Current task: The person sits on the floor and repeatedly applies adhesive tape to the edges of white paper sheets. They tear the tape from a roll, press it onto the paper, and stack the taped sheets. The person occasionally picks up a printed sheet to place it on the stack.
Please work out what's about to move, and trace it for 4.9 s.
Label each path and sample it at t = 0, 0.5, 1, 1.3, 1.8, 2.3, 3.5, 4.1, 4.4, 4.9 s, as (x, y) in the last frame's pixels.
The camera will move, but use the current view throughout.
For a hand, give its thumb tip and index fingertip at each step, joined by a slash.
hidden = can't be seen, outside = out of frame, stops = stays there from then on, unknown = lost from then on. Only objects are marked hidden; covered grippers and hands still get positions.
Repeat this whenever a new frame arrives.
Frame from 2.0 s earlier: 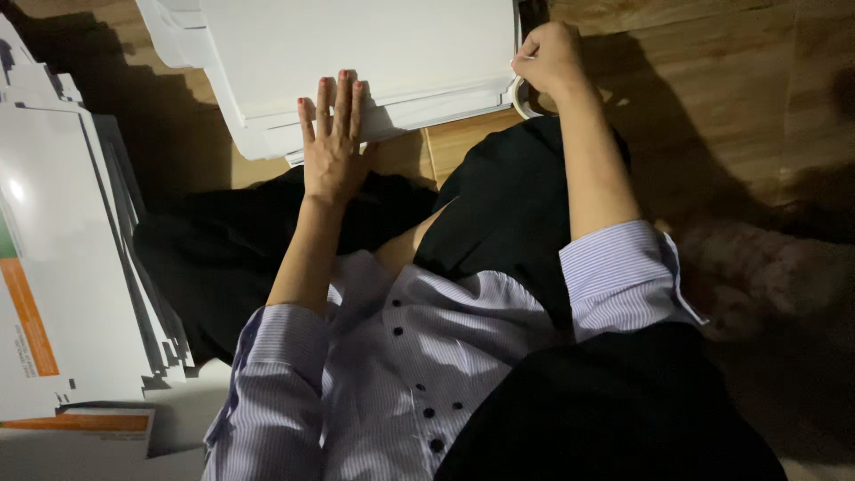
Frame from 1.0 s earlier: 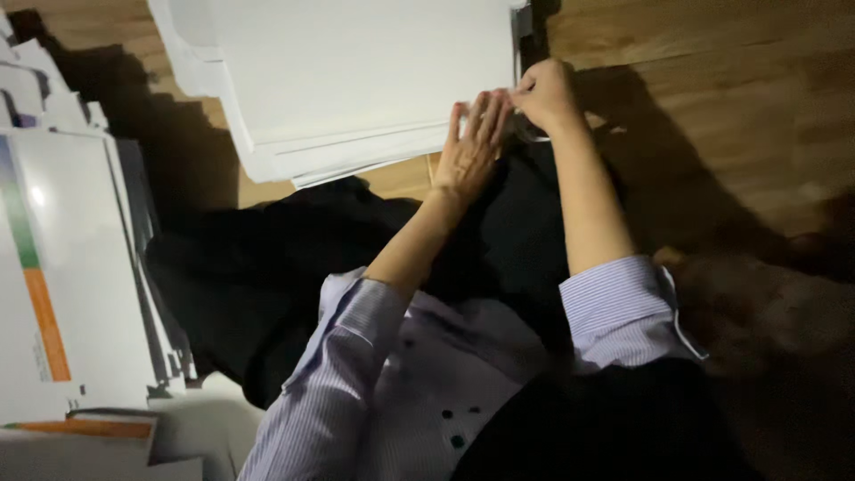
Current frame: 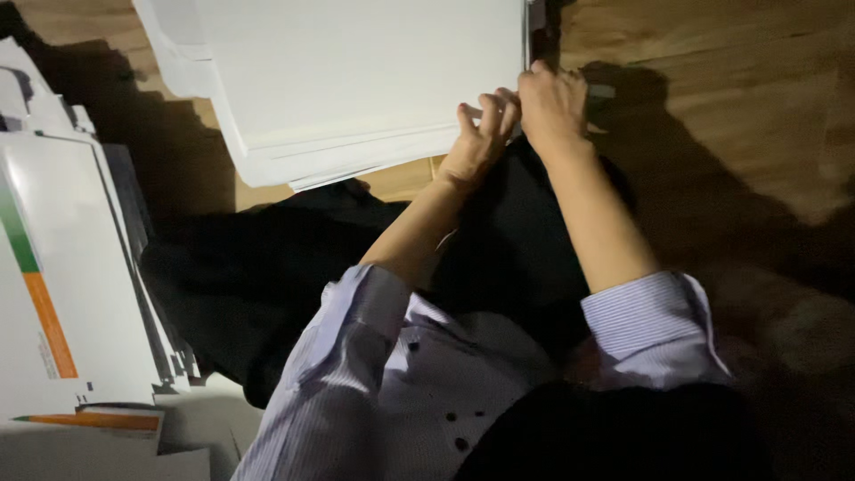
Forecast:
roll of white tape: (585, 99) (558, 126) (471, 193) (470, 188) (390, 279) outside (539, 97) (413, 159) (315, 175) (292, 178)
white die-cut sheet with printed side: (363, 43) (363, 43) outside outside (211, 20) (179, 96) outside stops
white die-cut sheet with printed side: hidden hidden hidden hidden (220, 151) hidden (354, 15) (314, 27) (314, 63) (314, 63)
left hand: (496, 114)/(503, 90) (419, 154)/(408, 97) (268, 138)/(232, 119) (222, 108)/(223, 115) (203, 208)/(243, 184) (97, 309)/(93, 254) (281, 160)/(236, 108) (268, 155)/(211, 109) (231, 170)/(230, 167) (221, 168)/(225, 167)
right hand: (528, 96)/(527, 95) (545, 46)/(576, 69) (382, 167)/(422, 114) (387, 164)/(420, 116) (244, 218)/(244, 230) outside (502, 112)/(535, 47) (398, 128)/(395, 132) (281, 151)/(283, 152) (256, 143)/(261, 151)

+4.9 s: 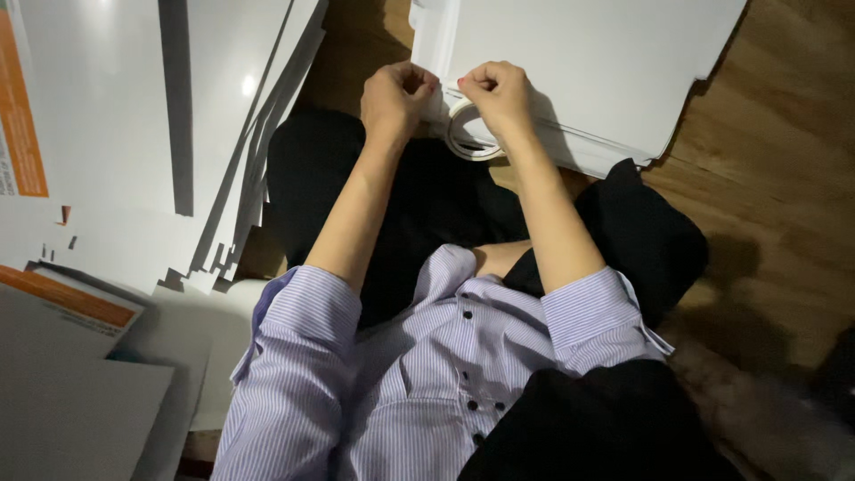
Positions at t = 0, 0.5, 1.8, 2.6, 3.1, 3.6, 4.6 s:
roll of white tape: (476, 130) (474, 128) (475, 143) (546, 141) (572, 157) (578, 164) (571, 165)
left hand: (430, 87)/(435, 88) (431, 84)/(434, 84) (450, 78)/(429, 75) (453, 80)/(433, 75) stops
right hand: (461, 82)/(467, 92) (463, 82)/(473, 94) (461, 78)/(468, 96) (522, 106)/(530, 113) (553, 119)/(559, 124) (565, 119)/(569, 126) (561, 118)/(565, 122)

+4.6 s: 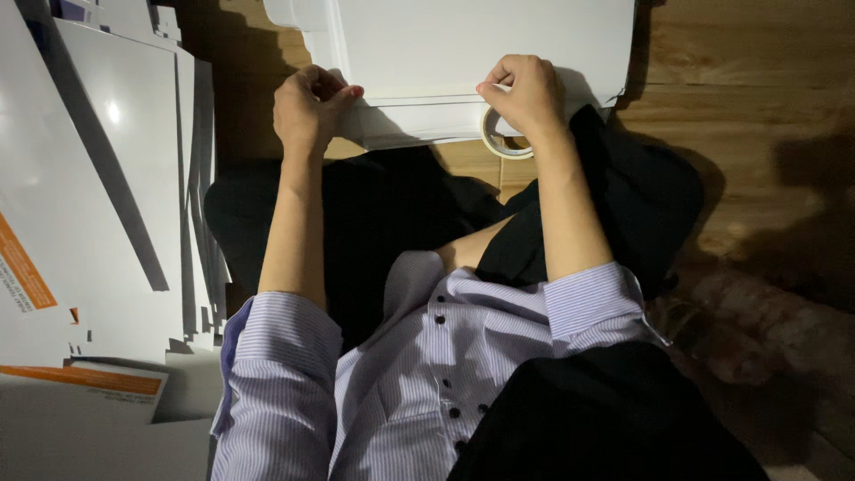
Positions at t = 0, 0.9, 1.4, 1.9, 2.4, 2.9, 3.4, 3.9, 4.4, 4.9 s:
roll of white tape: (510, 131) (510, 131) (509, 128) (500, 126) (499, 132) (627, 116) (650, 109) (641, 109) stops
left hand: (358, 90)/(340, 93) (358, 89)/(338, 89) (374, 98)/(378, 58) (409, 129)/(340, 94) (468, 144)/(473, 81) (483, 150)/(479, 80) (494, 146)/(484, 81) stops
right hand: (482, 86)/(489, 89) (482, 87)/(490, 88) (480, 83)/(488, 83) (478, 81)/(487, 83) (477, 82)/(485, 82) (588, 81)/(602, 89) (627, 84)/(629, 83) (628, 79)/(628, 79) (624, 78)/(625, 78) (637, 77)/(645, 89)

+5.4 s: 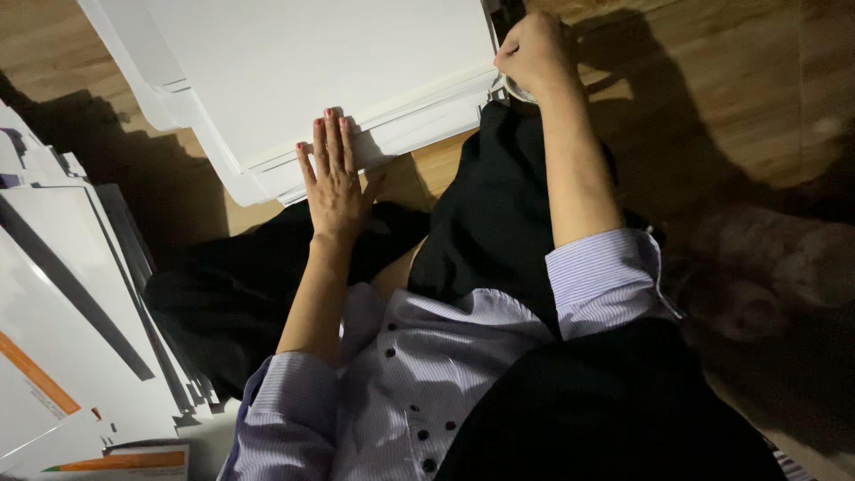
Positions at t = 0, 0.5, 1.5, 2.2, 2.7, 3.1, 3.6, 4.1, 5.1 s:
roll of white tape: (526, 80) (524, 80) (524, 83) (539, 77) (556, 71) (521, 110) (421, 180) (434, 193) (560, 9)
white die-cut sheet with printed side: (323, 37) (323, 37) (323, 37) (323, 37) (323, 37) (323, 37) outside outside (47, 69)
left hand: (382, 170)/(343, 119) (385, 170)/(343, 121) (405, 171)/(374, 115) (475, 104)/(485, 62) (475, 116)/(470, 64) (269, 174)/(252, 135) (248, 143)/(245, 142) (248, 132)/(250, 135) (99, 327)/(128, 258)
right hand: (508, 58)/(501, 60) (505, 59)/(502, 62) (505, 55)/(510, 67) (497, 55)/(499, 63) (511, 28)/(500, 18) (431, 59)/outside (327, 177)/(328, 129) (367, 187)/(368, 155) outside

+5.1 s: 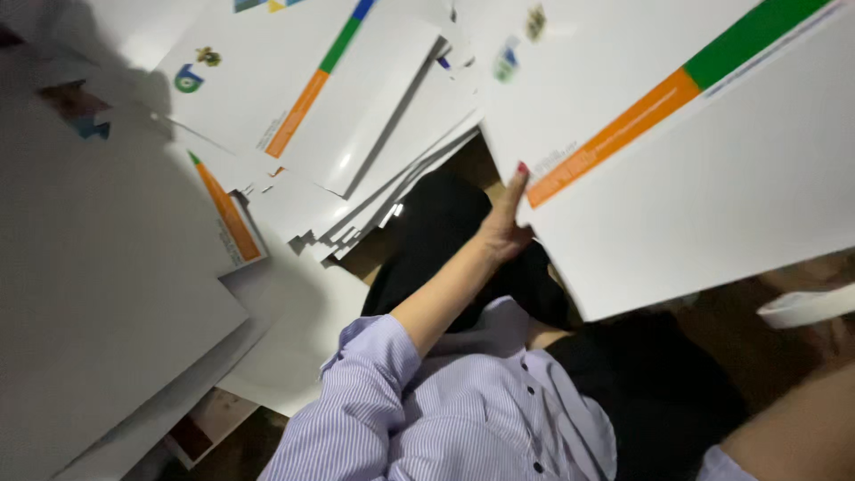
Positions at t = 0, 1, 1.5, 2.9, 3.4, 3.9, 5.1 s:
roll of white tape: (808, 307) (575, 293) (574, 242) (546, 207) (548, 208) (613, 233) (623, 275)
white die-cut sheet with printed side: (681, 114) (357, 130) stops
left hand: (521, 172)/(545, 166) (429, 147)/(415, 119) (523, 187)/(527, 182) (530, 182)/(530, 180) (538, 183)/(529, 180) stops
right hand: (842, 281)/(827, 237) (569, 277)/(571, 276) (574, 225)/(579, 224) (548, 179)/(549, 180) (549, 179)/(550, 180) (603, 207)/(605, 215) (621, 247)/(624, 249)

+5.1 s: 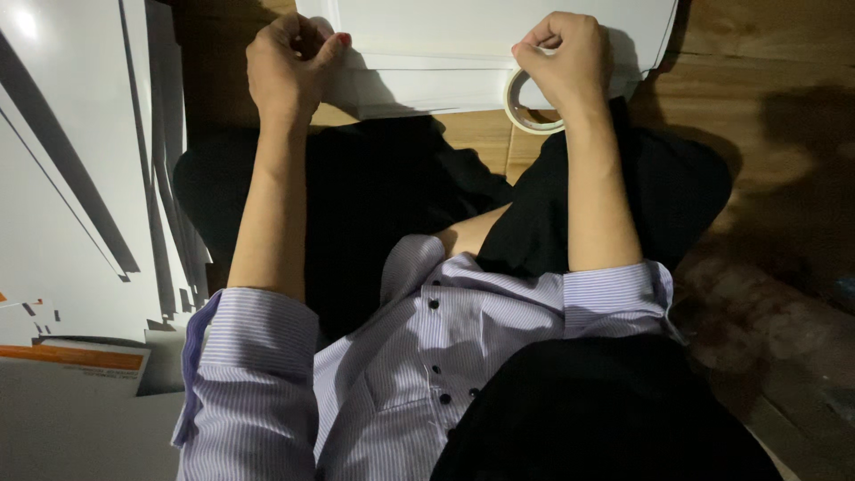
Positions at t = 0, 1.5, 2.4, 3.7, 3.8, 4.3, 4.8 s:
roll of white tape: (538, 100) (536, 99) (539, 92) (693, 97) (695, 90) (678, 91) (671, 88)
left hand: (345, 40)/(327, 46) (339, 36)/(322, 43) (452, 109)/(435, 24) (511, 114)/(532, 29) stops
right hand: (520, 50)/(525, 53) (514, 45)/(523, 49) (522, 36)/(525, 40) (677, 47)/(679, 45) (678, 46)/(676, 50) (658, 46)/(663, 45) (653, 47)/(660, 46)

